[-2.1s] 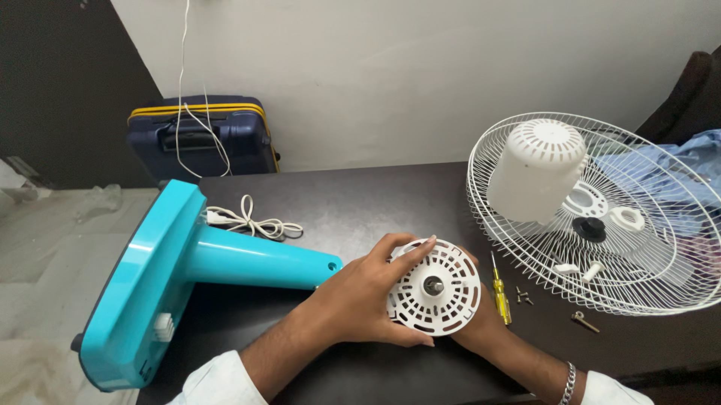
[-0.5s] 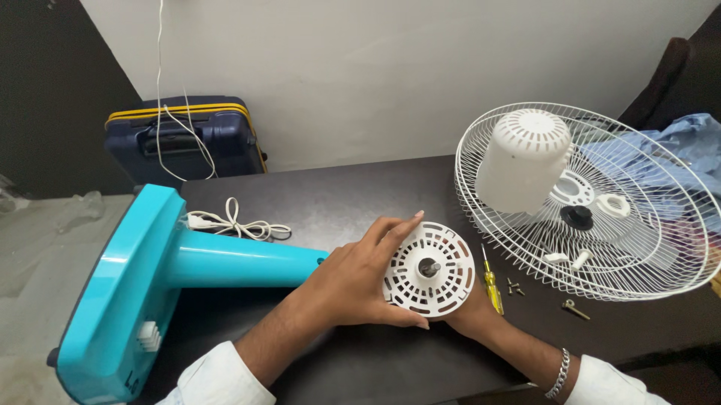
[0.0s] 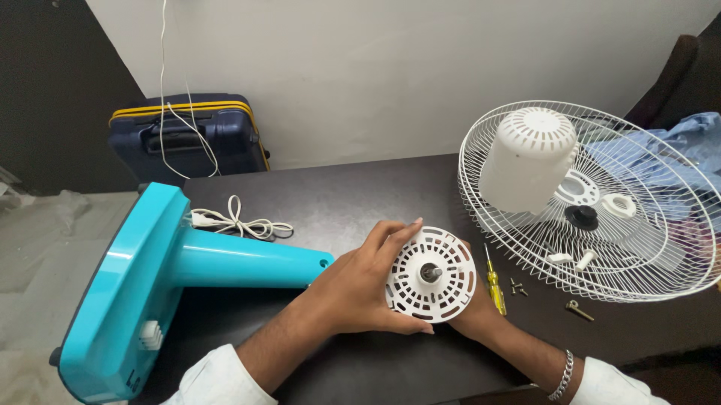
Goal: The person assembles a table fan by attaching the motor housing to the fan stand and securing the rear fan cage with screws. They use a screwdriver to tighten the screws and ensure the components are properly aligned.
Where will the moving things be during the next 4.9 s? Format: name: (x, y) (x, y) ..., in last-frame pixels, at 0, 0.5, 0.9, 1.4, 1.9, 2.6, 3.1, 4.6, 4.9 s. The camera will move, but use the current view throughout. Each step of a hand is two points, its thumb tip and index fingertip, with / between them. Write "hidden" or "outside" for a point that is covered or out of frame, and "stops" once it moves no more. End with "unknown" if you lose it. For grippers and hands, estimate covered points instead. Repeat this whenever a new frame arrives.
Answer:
right hand: (418, 293)/(431, 248) (418, 298)/(432, 247) (420, 298)/(435, 240) (423, 292)/(433, 251) (428, 288)/(441, 244) (424, 294)/(432, 250) (422, 296)/(434, 245) (525, 302)/(536, 292) (524, 304)/(538, 294)

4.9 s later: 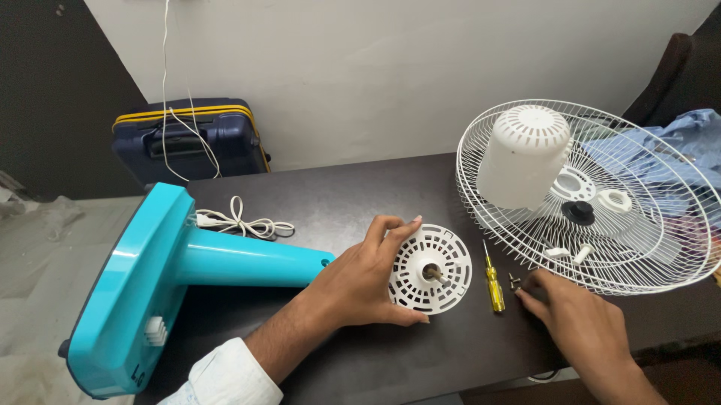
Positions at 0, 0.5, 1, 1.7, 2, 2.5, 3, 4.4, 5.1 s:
small metal screw: hidden hidden hidden hidden (514, 273) (421, 249) (410, 246) stops
right hand: (521, 299)/(535, 289) (520, 304)/(523, 291) (533, 310)/(536, 305) (521, 317)/(531, 307) (516, 284)/(519, 270) (435, 263)/(431, 244) (429, 262)/(422, 243) (427, 263)/(415, 245) (429, 253)/(417, 239)

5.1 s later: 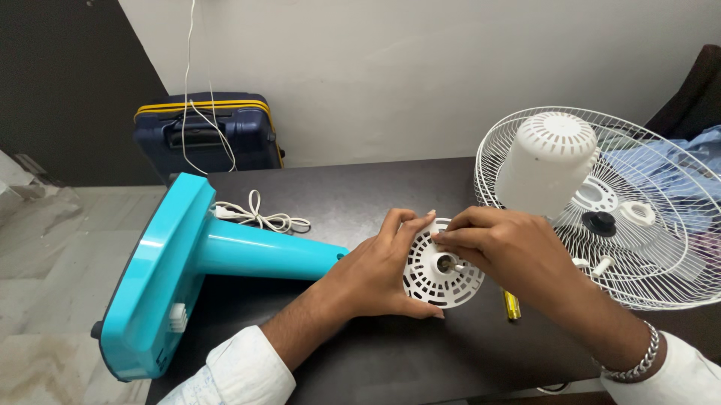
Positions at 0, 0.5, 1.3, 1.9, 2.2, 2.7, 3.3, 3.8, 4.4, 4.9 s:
fan motor with white slotted round cover: (443, 264) (441, 263) (442, 264) (440, 262) (440, 254) (436, 238) (438, 243) (437, 237) (438, 241) (438, 269)
left hand: (437, 319)/(430, 213) (437, 318)/(426, 212) (435, 320)/(429, 215) (435, 316)/(427, 211) (436, 311)/(424, 205) (430, 293)/(421, 191) (429, 290)/(429, 192) (431, 289)/(423, 187) (430, 290)/(420, 198) (428, 321)/(447, 220)
right hand: (449, 252)/(438, 238) (451, 258)/(439, 238) (490, 257)/(493, 242) (465, 253)/(433, 236) (458, 240)/(433, 222) (460, 203)/(464, 187) (464, 250)/(465, 215) (422, 271)/(416, 219) (433, 285)/(432, 232) (430, 286)/(436, 234)

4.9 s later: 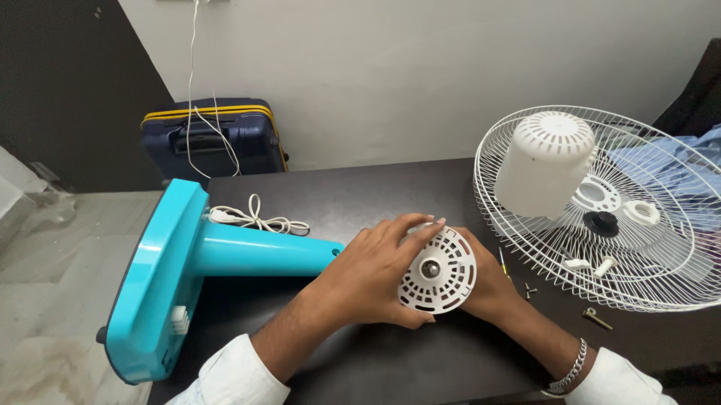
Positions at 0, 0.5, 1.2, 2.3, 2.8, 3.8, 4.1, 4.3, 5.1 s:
fan motor with white slotted round cover: (434, 270) (433, 273) (439, 274) (430, 274) (426, 277) (431, 251) (435, 248) (432, 254) (427, 268)
left hand: (423, 322)/(440, 221) (425, 329)/(443, 227) (431, 324)/(427, 218) (421, 311)/(426, 240) (418, 309)/(433, 252) (435, 281)/(412, 218) (434, 299)/(418, 213) (428, 309)/(428, 215) (418, 318)/(420, 224)
right hand: (427, 287)/(432, 235) (429, 285)/(438, 232) (428, 289)/(435, 232) (432, 286)/(435, 230) (443, 277)/(436, 236) (444, 266)/(442, 259) (447, 283)/(447, 245) (445, 287)/(447, 238) (439, 284)/(444, 234)

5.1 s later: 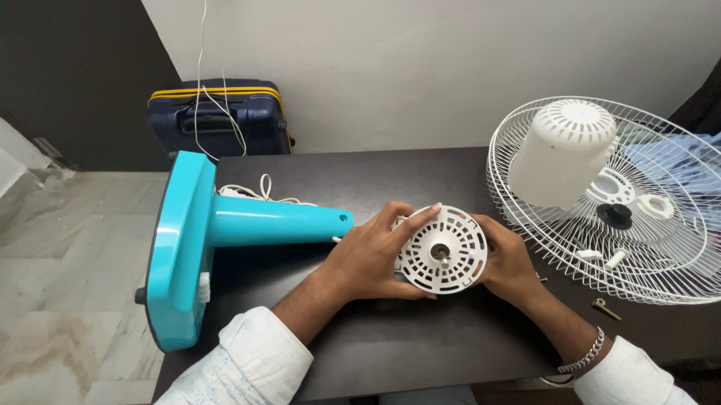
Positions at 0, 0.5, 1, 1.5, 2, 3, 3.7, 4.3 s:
left hand: (431, 298)/(438, 205) (430, 302)/(426, 205) (431, 303)/(436, 209) (430, 303)/(436, 210) (429, 304)/(438, 210) (430, 305)/(437, 214) (424, 295)/(438, 201) (415, 287)/(440, 209)

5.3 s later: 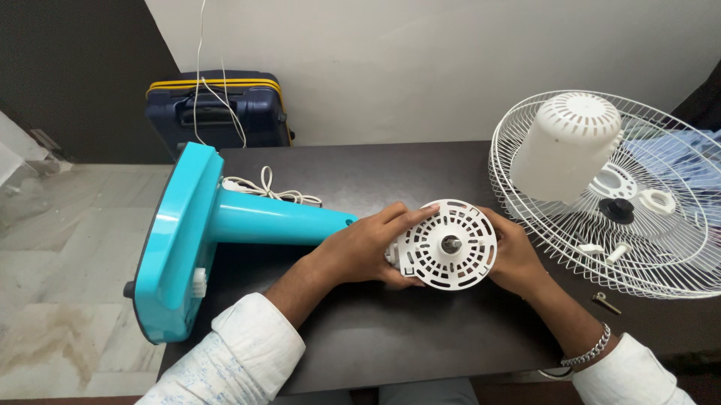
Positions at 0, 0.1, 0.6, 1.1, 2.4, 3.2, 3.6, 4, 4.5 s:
right hand: (455, 256)/(459, 212) (456, 257)/(458, 212) (475, 274)/(475, 199) (519, 242)/(511, 212) (502, 251)/(518, 207) (455, 264)/(471, 218) (456, 259)/(471, 214) (460, 283)/(472, 213) (522, 219)/(510, 215)

